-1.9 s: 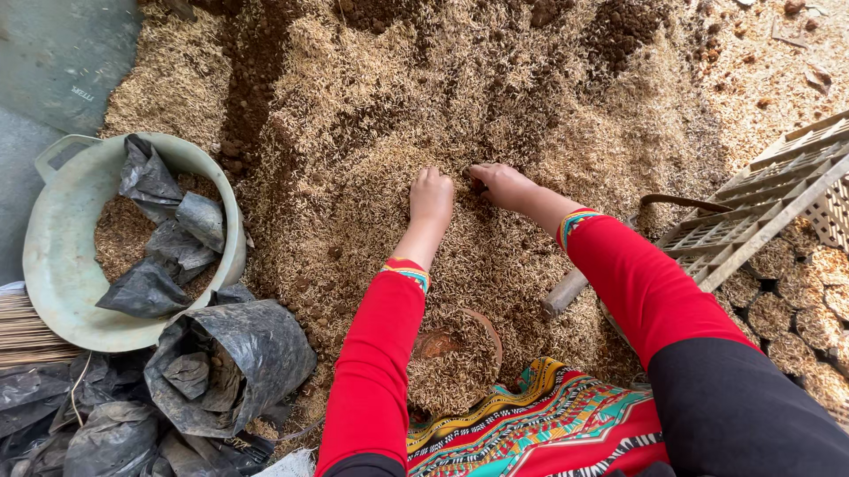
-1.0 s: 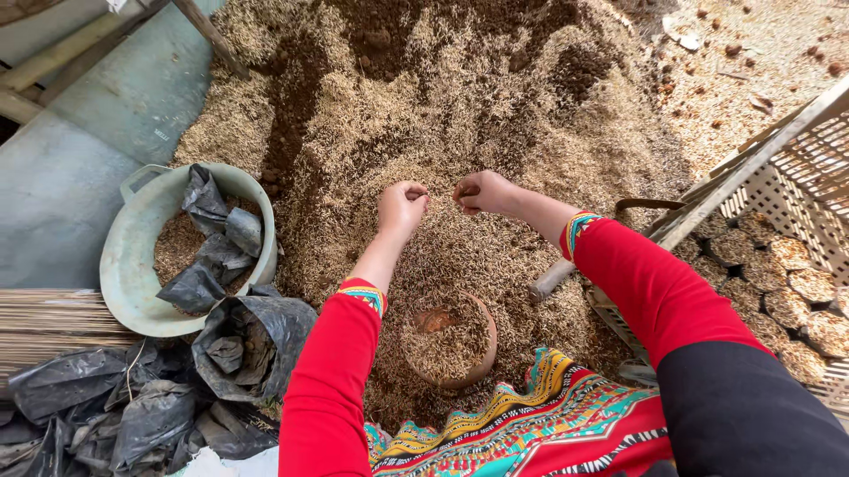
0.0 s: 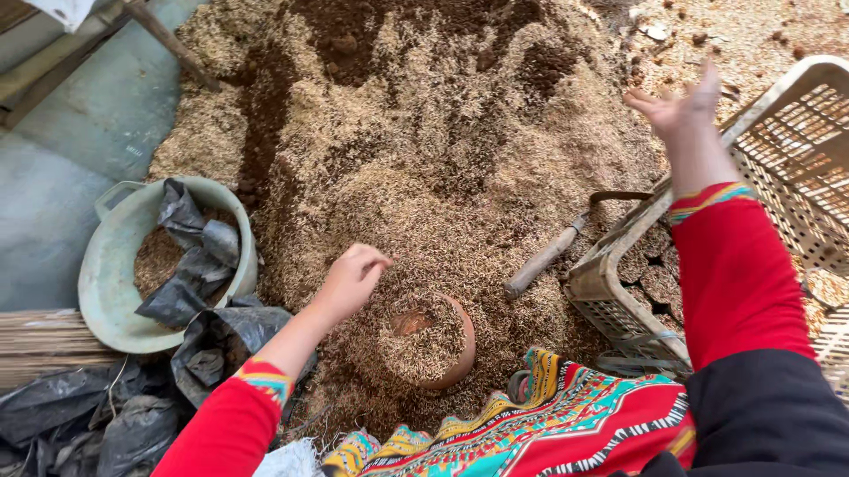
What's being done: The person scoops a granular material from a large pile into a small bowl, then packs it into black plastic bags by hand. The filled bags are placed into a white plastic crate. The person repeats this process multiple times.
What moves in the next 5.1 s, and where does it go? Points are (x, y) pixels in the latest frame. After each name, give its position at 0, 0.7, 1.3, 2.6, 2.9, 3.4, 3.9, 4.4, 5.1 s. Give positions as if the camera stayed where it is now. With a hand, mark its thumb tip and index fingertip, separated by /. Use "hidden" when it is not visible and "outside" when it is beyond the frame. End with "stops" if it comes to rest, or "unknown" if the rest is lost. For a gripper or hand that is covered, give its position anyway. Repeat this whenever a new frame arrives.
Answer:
small black plastic bag: (203, 364) (203, 364) (203, 364) (195, 313) (309, 280) (379, 285) (386, 286) (411, 241) (386, 313)
left hand: (379, 267)/(387, 265) (282, 432)/(289, 422) (283, 452)/(286, 443) (167, 322)/(164, 328) (287, 276)/(283, 277) (354, 300)/(353, 284) (356, 292)/(355, 282) (383, 302)/(377, 277) (373, 308)/(374, 303)
right hand: (702, 68)/(681, 86) (603, 399)/(567, 380) (470, 354)/(460, 346) (426, 316)/(424, 315) (323, 293)/(318, 263) (399, 279)/(396, 274) (400, 268)/(394, 276) (416, 235)/(414, 226) (434, 294)/(415, 281)

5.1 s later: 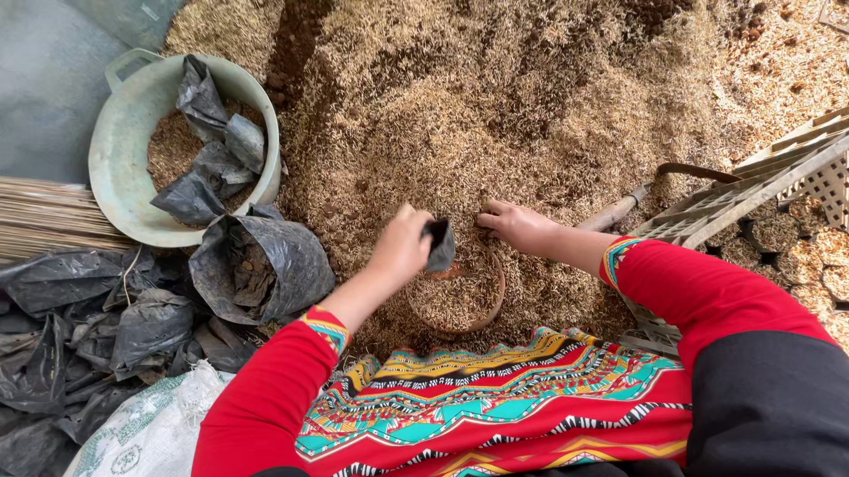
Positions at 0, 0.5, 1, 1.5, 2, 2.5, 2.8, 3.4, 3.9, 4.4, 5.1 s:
small black plastic bag: (439, 245) (456, 250) (447, 254) (443, 250) (447, 249) (446, 249) (449, 252) (450, 251) (442, 255) (451, 252) (444, 250)
right hand: (491, 234)/(473, 216) (504, 153)/(518, 153) (465, 224)/(444, 200) (479, 219)/(473, 184) (433, 238)/(432, 216) (475, 261)/(466, 268) (482, 201)/(465, 201) (458, 222)/(449, 212) (473, 263)/(454, 264) (463, 224)/(469, 193) (438, 232)/(432, 223)

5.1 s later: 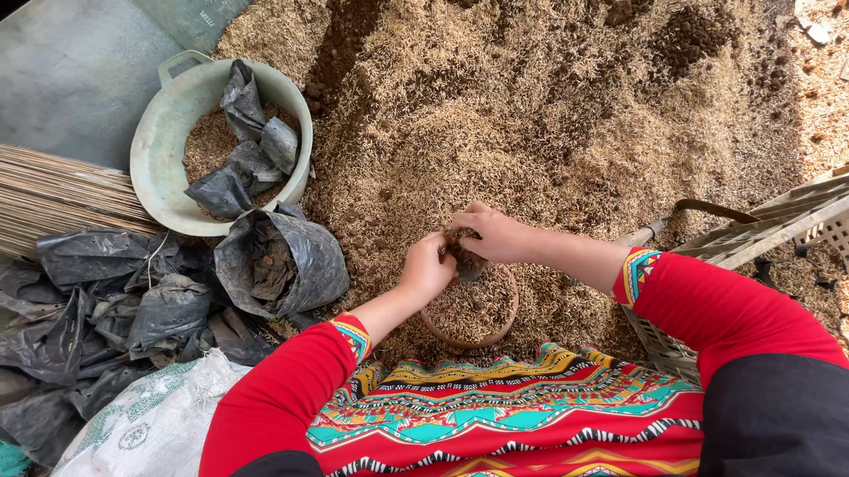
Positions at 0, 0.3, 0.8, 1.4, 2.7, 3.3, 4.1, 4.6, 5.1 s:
small black plastic bag: (466, 261) (466, 262) (467, 264) (472, 263) (463, 263) (461, 278) (460, 270) (463, 273) (467, 272)
left hand: (448, 258)/(455, 248) (449, 255)/(457, 236) (452, 258)/(464, 247) (453, 257)/(469, 241) (457, 263)/(441, 270) (453, 273)/(459, 286) (449, 263)/(449, 279) (449, 265)/(454, 283) (446, 264)/(445, 280)
right hand: (462, 243)/(456, 234) (461, 243)/(455, 236) (471, 249)/(465, 239) (490, 243)/(494, 231) (476, 234)/(477, 222) (473, 269)/(451, 261) (480, 243)/(470, 236) (469, 270)/(458, 267) (491, 228)/(479, 227)

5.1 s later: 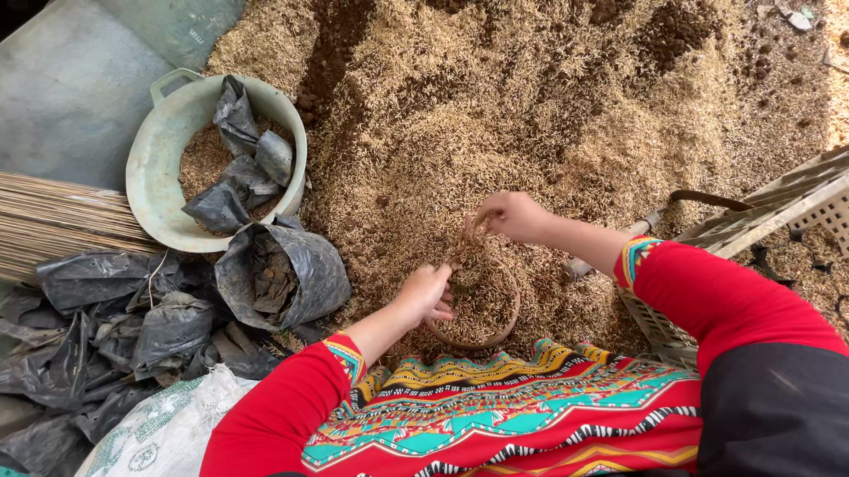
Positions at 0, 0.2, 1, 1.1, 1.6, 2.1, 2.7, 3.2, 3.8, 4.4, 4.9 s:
left hand: (445, 267)/(445, 284) (450, 262)/(444, 283) (443, 273)/(449, 288) (443, 271)/(448, 286) (447, 273)/(452, 288) (454, 279)/(464, 297) (446, 268)/(450, 285) (451, 278)/(456, 294) (445, 277)/(451, 289) (448, 273)/(444, 287) (451, 281)/(453, 296)
right hand: (487, 229)/(475, 229) (498, 251)/(493, 239) (467, 276)/(452, 265) (472, 284)/(457, 271) (465, 273)/(446, 265) (482, 282)/(457, 272) (471, 271)/(457, 262) (478, 286)/(464, 280) (475, 270)/(454, 266) (481, 228)/(472, 228) (467, 252)/(457, 247)

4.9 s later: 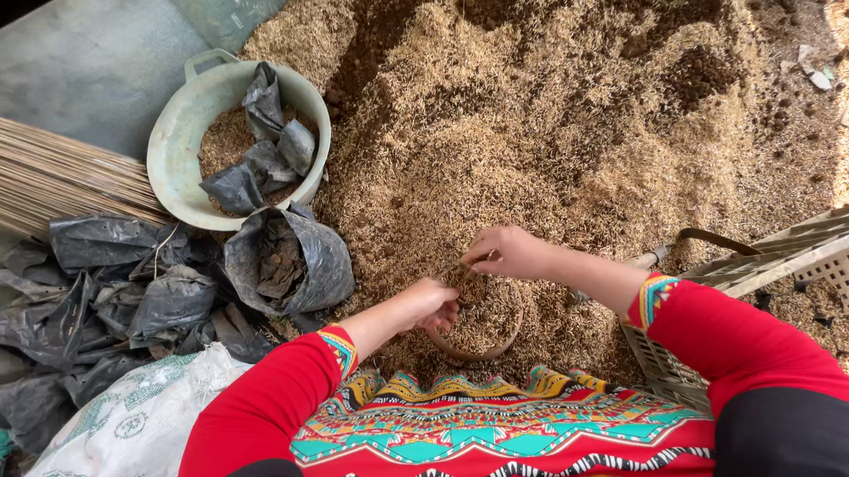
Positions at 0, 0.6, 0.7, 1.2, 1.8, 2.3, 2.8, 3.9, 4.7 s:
small black plastic bag: (467, 285) (466, 293) (467, 294) (470, 290) (469, 289) (467, 279) (498, 225) outside outside
left hand: (456, 295)/(455, 310) (452, 295)/(455, 307) (453, 295)/(455, 308) (455, 288)/(452, 307) (459, 283)/(443, 304) (453, 255)/(442, 270) (499, 223)/(488, 205) (688, 252)/(675, 255) (403, 196)/(394, 198)
right hand: (477, 268)/(467, 262) (477, 277)/(459, 277) (478, 274)/(457, 275) (478, 236)/(466, 227) (469, 277)/(470, 267) (473, 259)/(469, 259) (505, 213)/(497, 207) outside outside

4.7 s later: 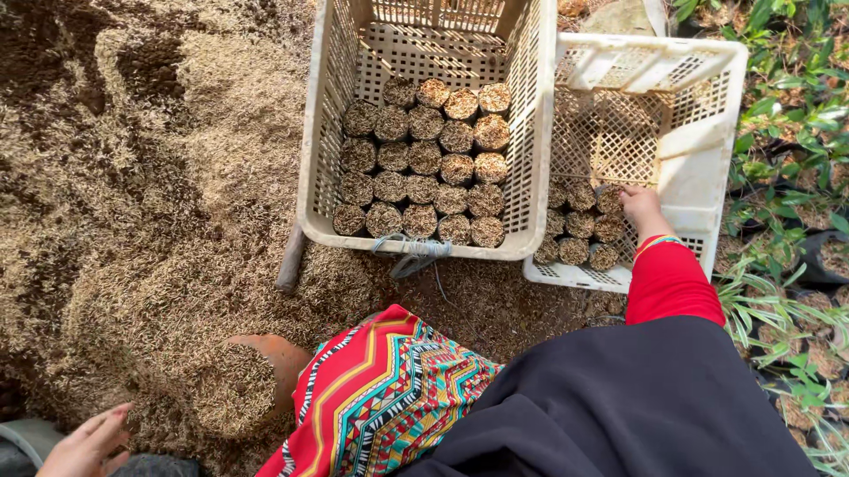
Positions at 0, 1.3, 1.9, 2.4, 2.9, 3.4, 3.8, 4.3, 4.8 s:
small black plastic bag: hidden hidden outside outside (74, 425) (130, 378) (144, 377) (164, 376) (149, 377)
left hand: (115, 405)/(128, 404) outside outside outside (79, 434)/(72, 442) (113, 391)/(117, 394) (135, 393)/(120, 401) (148, 388)/(131, 385) (144, 406)/(136, 396)
right hand: (604, 180)/(612, 170) (171, 281)/(152, 276) (172, 447)/(175, 446) (188, 435)/(190, 437) (116, 399)/(122, 397) (129, 379)/(144, 377) (144, 365)/(140, 363) (163, 365)/(158, 356) (150, 368)/(149, 366)

